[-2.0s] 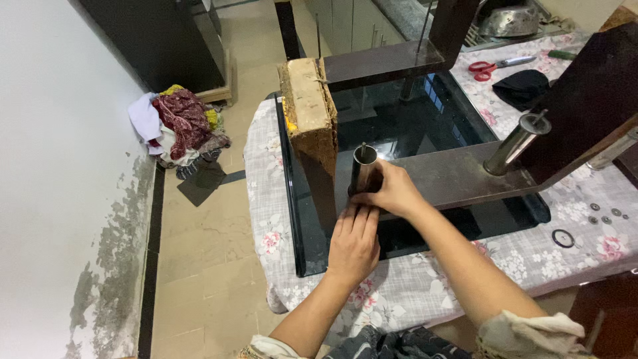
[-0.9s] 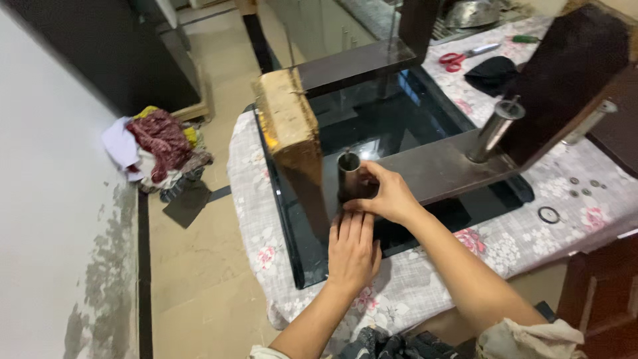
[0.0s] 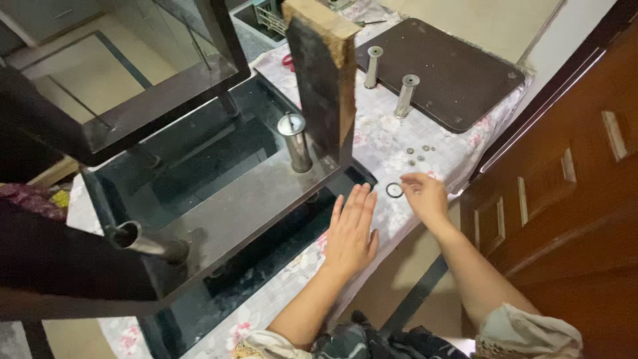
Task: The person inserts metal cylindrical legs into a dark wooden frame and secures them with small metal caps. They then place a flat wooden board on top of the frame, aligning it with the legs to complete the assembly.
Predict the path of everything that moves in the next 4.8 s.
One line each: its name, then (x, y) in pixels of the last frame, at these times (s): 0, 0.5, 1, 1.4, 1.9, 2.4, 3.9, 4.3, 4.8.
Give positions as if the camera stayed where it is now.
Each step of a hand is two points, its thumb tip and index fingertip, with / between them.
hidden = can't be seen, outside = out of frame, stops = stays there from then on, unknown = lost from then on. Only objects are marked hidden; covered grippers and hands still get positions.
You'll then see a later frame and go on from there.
round metal end cap: (395, 189) (395, 192) (361, 186) (283, 204) (179, 197) (116, 210) (115, 228) stops
left hand: (376, 232)/(373, 192) (375, 222)/(371, 183) (354, 194)/(345, 180) (272, 207)/(271, 204) (162, 259)/(79, 254) (142, 241)/(87, 226) (144, 235)/(99, 221) (141, 236)/(95, 223) (143, 235)/(106, 221)
right hand: (402, 185)/(403, 178) (394, 198)/(393, 184) (365, 184)/(362, 180) (295, 200)/(285, 193) (195, 199)/(188, 189) (130, 213)/(125, 199) (141, 229)/(118, 225) stops

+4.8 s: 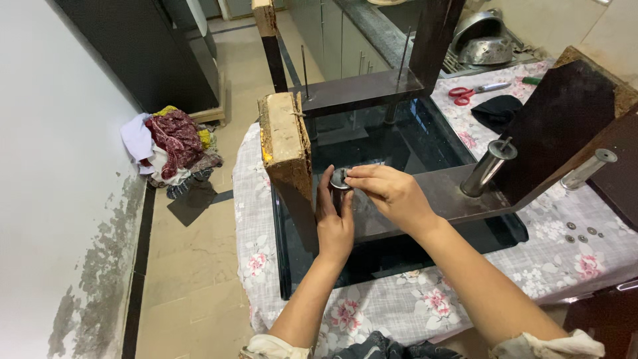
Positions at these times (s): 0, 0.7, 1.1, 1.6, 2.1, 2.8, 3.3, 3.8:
right hand: (362, 191)/(351, 180) (352, 194)/(350, 176) (353, 195)/(350, 170) (366, 191)/(359, 163) (345, 198)/(346, 147) (342, 195)/(339, 153) (345, 194)/(341, 160) (348, 193)/(345, 161)

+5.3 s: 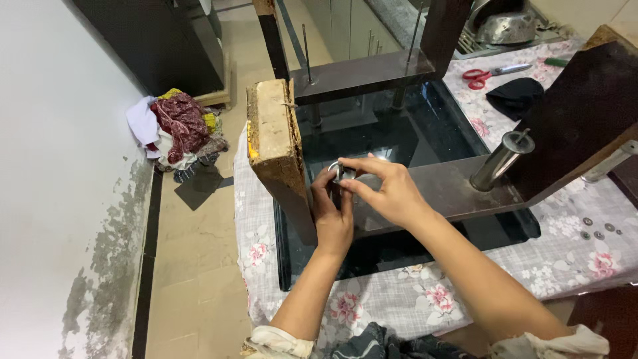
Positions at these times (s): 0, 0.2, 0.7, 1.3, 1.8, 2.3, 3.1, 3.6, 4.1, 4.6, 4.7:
hollow steel tube leg: (608, 163) (608, 163) (608, 163) (608, 163) (608, 163) (608, 163) (608, 163) (613, 161) (591, 167) (597, 169) (599, 164)
round metal end cap: (633, 147) (633, 147) (633, 147) (633, 147) (633, 147) (633, 147) (633, 147) (633, 146) outside outside outside
left hand: (350, 186)/(334, 172) (349, 187)/(334, 173) (349, 189)/(336, 172) (355, 194)/(336, 178) (415, 223)/(409, 196) (626, 290)/outside outside (621, 188)/(621, 145) (600, 180)/(585, 162) (609, 179)/(597, 166) (617, 174)/(602, 162)
right hand: (346, 184)/(343, 161) (345, 187)/(342, 163) (351, 180)/(351, 161) (352, 192)/(352, 175) (426, 211)/(429, 186) outside outside (615, 163)/(634, 133) (629, 151)/(627, 137) outside outside

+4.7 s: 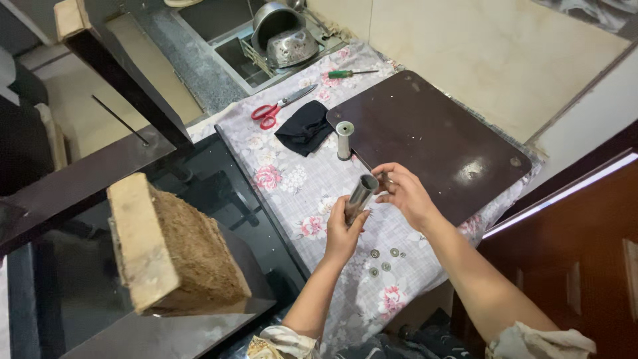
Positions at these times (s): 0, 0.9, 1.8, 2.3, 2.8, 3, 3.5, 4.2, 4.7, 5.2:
hollow steel tube leg: (360, 197) (392, 261) outside outside outside outside outside outside outside outside
round metal end cap: (384, 181) (427, 274) outside outside outside outside outside outside outside outside
round metal end cap: hidden (373, 295) outside outside outside outside outside outside outside outside
left hand: (367, 212)/(355, 200) (398, 302)/(391, 260) outside outside outside outside outside outside outside outside
right hand: (389, 173)/(375, 171) (385, 281)/(391, 250) outside outside outside outside outside outside outside outside

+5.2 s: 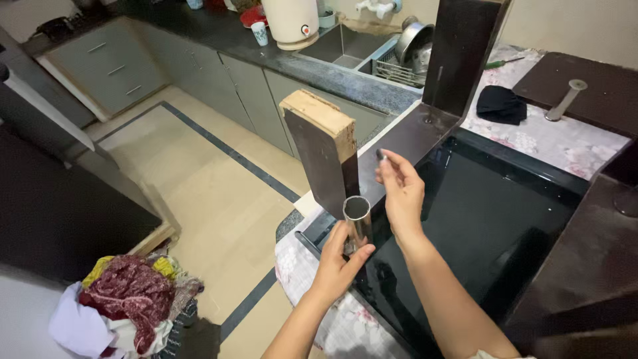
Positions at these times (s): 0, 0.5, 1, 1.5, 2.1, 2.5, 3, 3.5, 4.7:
hollow steel tube leg: (358, 222) (353, 219) (352, 220) (353, 223) (368, 226) (366, 207) (373, 115) (356, 151) (353, 169)
round metal end cap: (383, 160) (373, 149) (352, 145) (356, 173) (357, 185) (357, 185) (357, 185) (357, 185) hidden
round metal end cap: (349, 249) (344, 242) (344, 243) (344, 246) (360, 247) (362, 237) (352, 233) (346, 235) (348, 239)
left hand: (372, 248)/(359, 240) (365, 242)/(353, 232) (364, 243)/(353, 234) (364, 246)/(353, 238) (377, 249)/(369, 237) (381, 231)/(369, 220) (362, 231)/(363, 218) (356, 235)/(357, 221) (363, 241)/(361, 225)
right hand: (384, 163)/(382, 153) (388, 145)/(372, 149) (356, 135)/(352, 137) (358, 166)/(359, 163) (383, 180)/(373, 175) (365, 224)/(371, 205) (365, 125)/(375, 107) (351, 164)/(351, 144) (353, 180)/(353, 155)

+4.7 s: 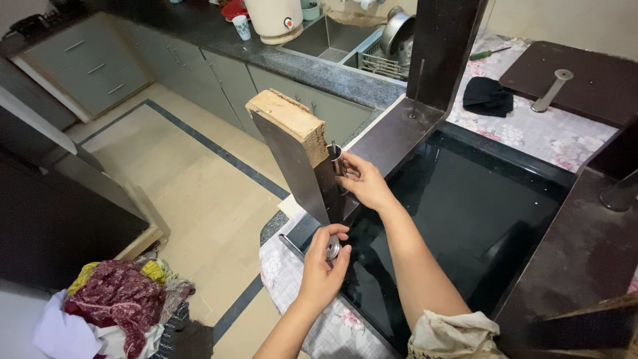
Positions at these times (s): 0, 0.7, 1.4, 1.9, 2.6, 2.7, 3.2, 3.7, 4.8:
round metal end cap: (332, 247) (334, 247) (336, 240) (353, 212) (347, 213) (348, 213) (347, 201) (354, 134) (330, 138)
left hand: (348, 249)/(345, 232) (348, 248)/(345, 231) (339, 238)/(345, 229) (354, 216)/(353, 207) (349, 216)/(350, 210) (347, 216)/(346, 207) (342, 208)/(345, 199) (354, 214)/(348, 193) (354, 225)/(353, 209)
right hand: (338, 181)/(337, 155) (336, 183)/(341, 159) (341, 188)/(344, 156) (335, 186)/(337, 158) (339, 190)/(346, 164) (339, 191)/(348, 159) (369, 180)/(357, 182) (361, 138)/(359, 132) (339, 147)/(335, 136)

